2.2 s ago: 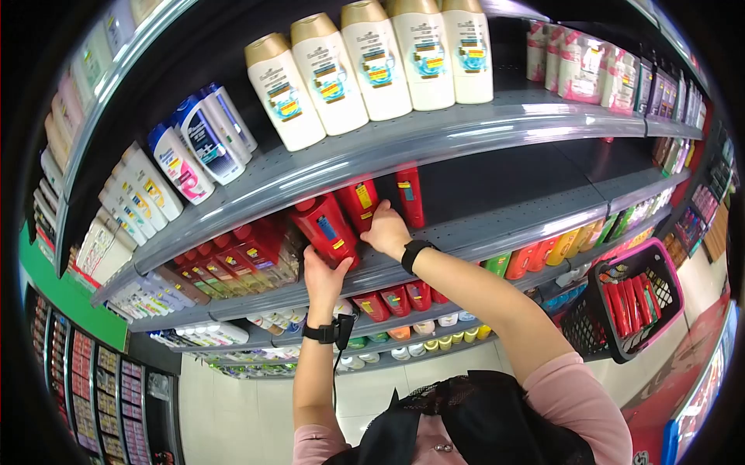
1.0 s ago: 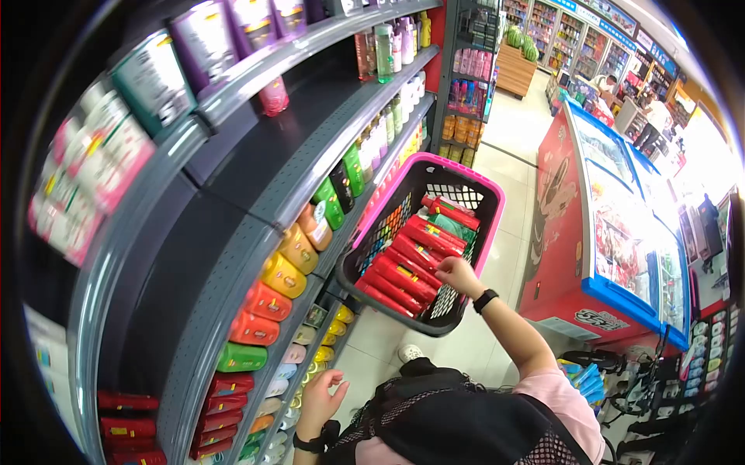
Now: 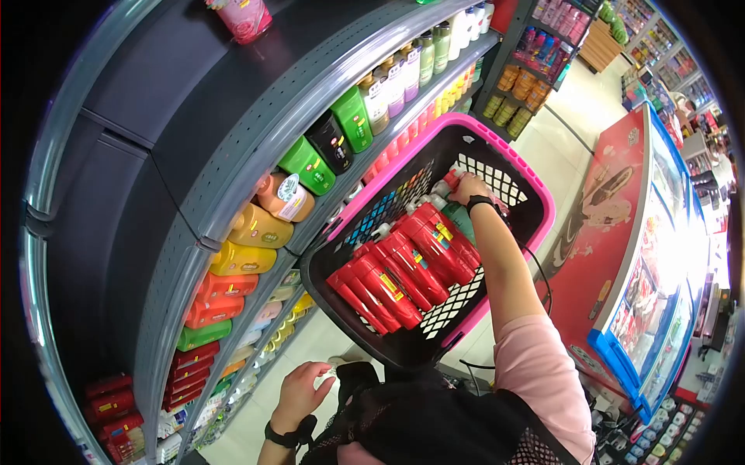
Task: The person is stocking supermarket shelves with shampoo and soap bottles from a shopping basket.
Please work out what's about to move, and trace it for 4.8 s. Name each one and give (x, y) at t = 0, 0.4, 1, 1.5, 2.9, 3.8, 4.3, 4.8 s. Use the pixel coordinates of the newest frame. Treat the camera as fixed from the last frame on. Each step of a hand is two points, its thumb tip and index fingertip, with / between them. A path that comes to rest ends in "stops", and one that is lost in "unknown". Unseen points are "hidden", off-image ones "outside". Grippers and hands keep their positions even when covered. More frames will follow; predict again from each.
large red pump bottle with green label: (468, 188) (471, 190) (428, 251) (254, 383) (141, 447) (119, 422) (120, 415) (118, 413)
slim red bottle with green label: hidden hidden hidden hidden (417, 279) (248, 411) (235, 412) (236, 411)
left hand: (333, 379)/(327, 368) (327, 374)/(321, 364) (347, 372)/(335, 343) (297, 399)/(256, 347) (142, 446)/(133, 447) (119, 419)/(112, 425) (119, 412)/(113, 421) (129, 413)/(124, 426)
right hand: (452, 197)/(466, 179) (450, 197)/(468, 179) (413, 280)/(441, 216) (273, 439)/(258, 371) (406, 275)/(413, 257) (253, 419)/(234, 396) (244, 420)/(224, 401) (243, 418)/(222, 398)

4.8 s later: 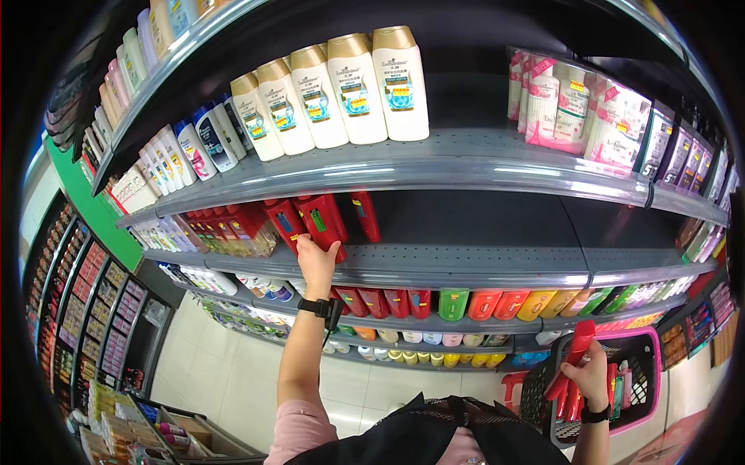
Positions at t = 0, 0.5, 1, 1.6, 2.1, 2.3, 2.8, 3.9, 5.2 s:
slim red bottle with green label: (573, 358) (536, 336) (437, 231) (390, 218) (393, 216) (387, 215) stops
left hand: (337, 244)/(308, 236) (337, 245)/(308, 237) (342, 295)/(328, 280) (339, 345)/(334, 338) (343, 349)/(339, 344) (345, 353)/(342, 348) (375, 259)/(355, 232) (374, 225)/(356, 206) (375, 234)/(349, 212)
right hand: (565, 367)/(575, 345) (531, 346)/(542, 319) (431, 237)/(448, 212) (382, 217)/(405, 193) (387, 229)/(407, 209) (381, 226)/(402, 207) (383, 228)/(401, 211) (381, 224)/(396, 210) (396, 257)/(412, 234)

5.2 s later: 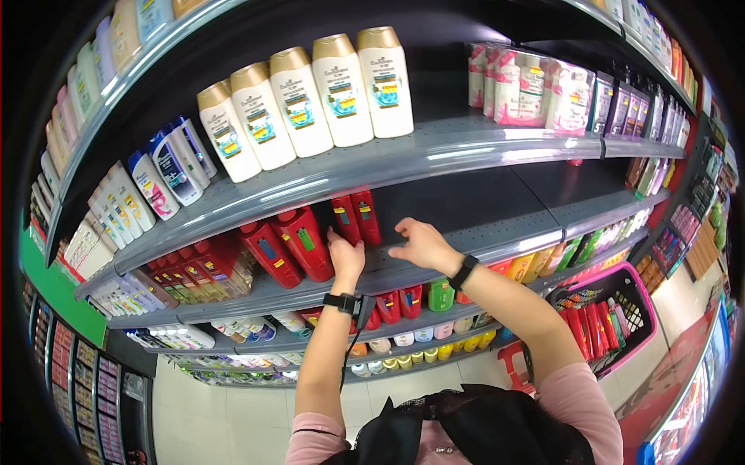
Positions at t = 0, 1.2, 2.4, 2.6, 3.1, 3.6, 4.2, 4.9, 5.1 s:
slim red bottle with teal label: hidden (600, 322) (595, 319) (601, 314) (568, 306) (514, 287) (442, 216) (423, 209) (423, 209)
slim red bottle with yellow label: hidden hidden hidden hidden (573, 327) (577, 334) (578, 249) (465, 202) (458, 203)
left hand: (359, 241)/(328, 225) (585, 351)/(584, 343) (598, 319)/(590, 328) (596, 312)/(594, 313) (564, 311)/(557, 301) (519, 296)/(502, 277) (453, 205)/(434, 198) (434, 200)/(410, 187) (435, 205)/(405, 185)
right hand: (396, 255)/(403, 230) (604, 339)/(607, 339) (589, 340)/(599, 325) (596, 332)/(597, 316) (572, 343)/(582, 335) (575, 346)/(582, 336) (579, 269)/(575, 251) (452, 211)/(472, 192) (448, 212)/(467, 191)

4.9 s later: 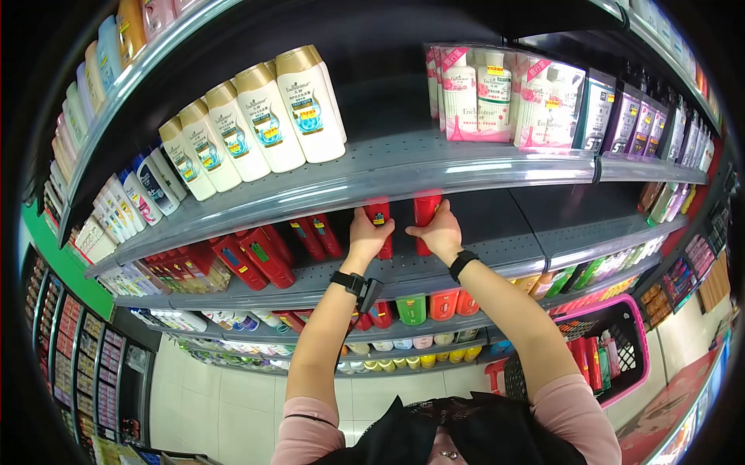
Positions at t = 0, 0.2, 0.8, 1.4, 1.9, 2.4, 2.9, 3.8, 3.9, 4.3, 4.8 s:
slim red bottle with teal label: (380, 228) (379, 228) (357, 227) (351, 228) (341, 230) stops
slim red bottle with yellow label: (426, 223) (419, 223) (391, 225) (374, 226) (362, 229) (365, 228) (362, 228) (363, 227) stops
left hand: (391, 219)/(368, 204) (392, 224)/(362, 202) (369, 228)/(338, 211) (364, 228)/(348, 234) (351, 232)/(339, 235) (354, 236)/(345, 239) (352, 237)/(343, 242) (347, 246)/(339, 245) (344, 248)/(336, 247) (346, 251)/(335, 246) (356, 262)/(347, 255)
right hand: (409, 233)/(436, 212) (406, 233)/(431, 210) (383, 231)/(395, 217) (367, 225)/(378, 213) (355, 225)/(366, 217) (362, 228)/(373, 214) (360, 228)/(369, 214) (364, 224)/(371, 214) (363, 223)/(371, 216) (361, 226)/(371, 217) (393, 260)/(397, 242)

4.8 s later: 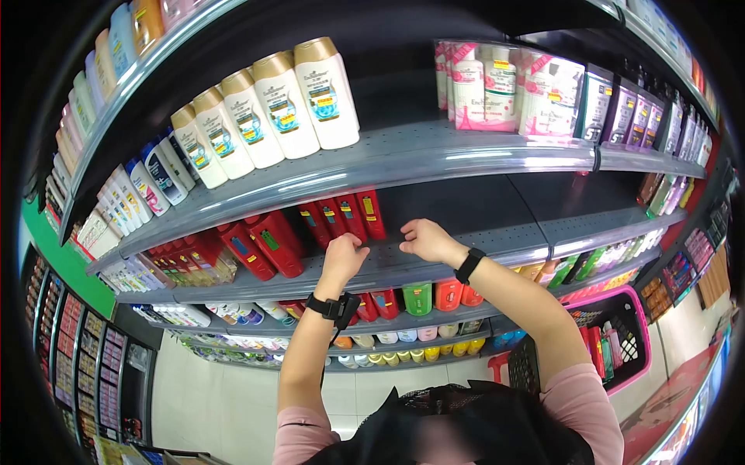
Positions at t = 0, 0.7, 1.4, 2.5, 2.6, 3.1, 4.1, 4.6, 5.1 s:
slim red bottle with yellow label: hidden hidden (556, 364) (556, 364) (556, 364) (556, 364) (551, 366) (554, 357) (567, 322)
left hand: (366, 249)/(357, 242) (483, 346)/(484, 337) (565, 361)/(561, 350) (567, 343)/(567, 331) (570, 343)/(567, 333) (574, 346)/(569, 335) (545, 346)/(540, 341) (545, 355)/(540, 346) (563, 348)/(552, 321)
right hand: (403, 246)/(406, 229) (544, 348)/(543, 338) (586, 364)/(587, 363) (598, 360)/(604, 355) (597, 356)/(603, 351) (586, 368)/(590, 368) (542, 348)/(551, 333) (549, 349)/(557, 333) (564, 323)/(575, 302)

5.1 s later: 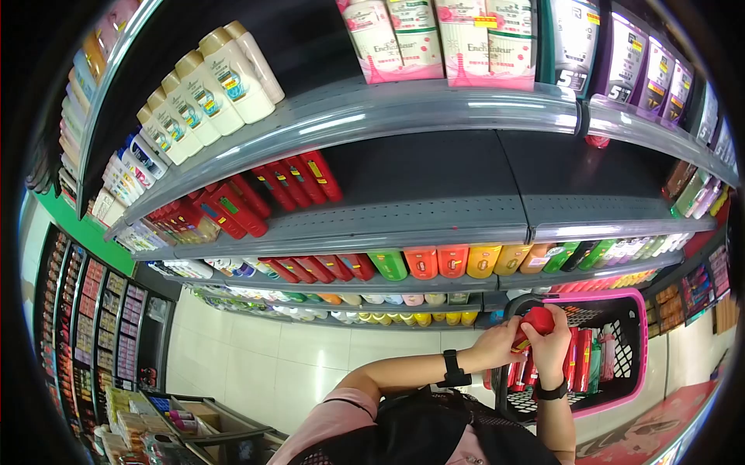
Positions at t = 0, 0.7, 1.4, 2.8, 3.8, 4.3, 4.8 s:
slim red bottle with yellow label: (532, 327) (412, 314) (321, 301) (324, 284) (400, 306) (421, 313) (385, 308)
slim red bottle with teal label: hidden (546, 367) (549, 359) (424, 299) (462, 334) (472, 344) (451, 329)
left hand: (524, 355)/(519, 319) (420, 338)/(416, 304) (334, 317)/(321, 291) (338, 299)/(327, 271) (403, 320)/(403, 290) (424, 330)/(424, 297) (397, 330)/(386, 295)
right hand: (527, 327)/(547, 305) (538, 361)/(556, 358) (541, 360)/(554, 361) (423, 301)/(429, 280) (452, 340)/(465, 323) (463, 353)/(473, 337) (443, 339)/(451, 316)

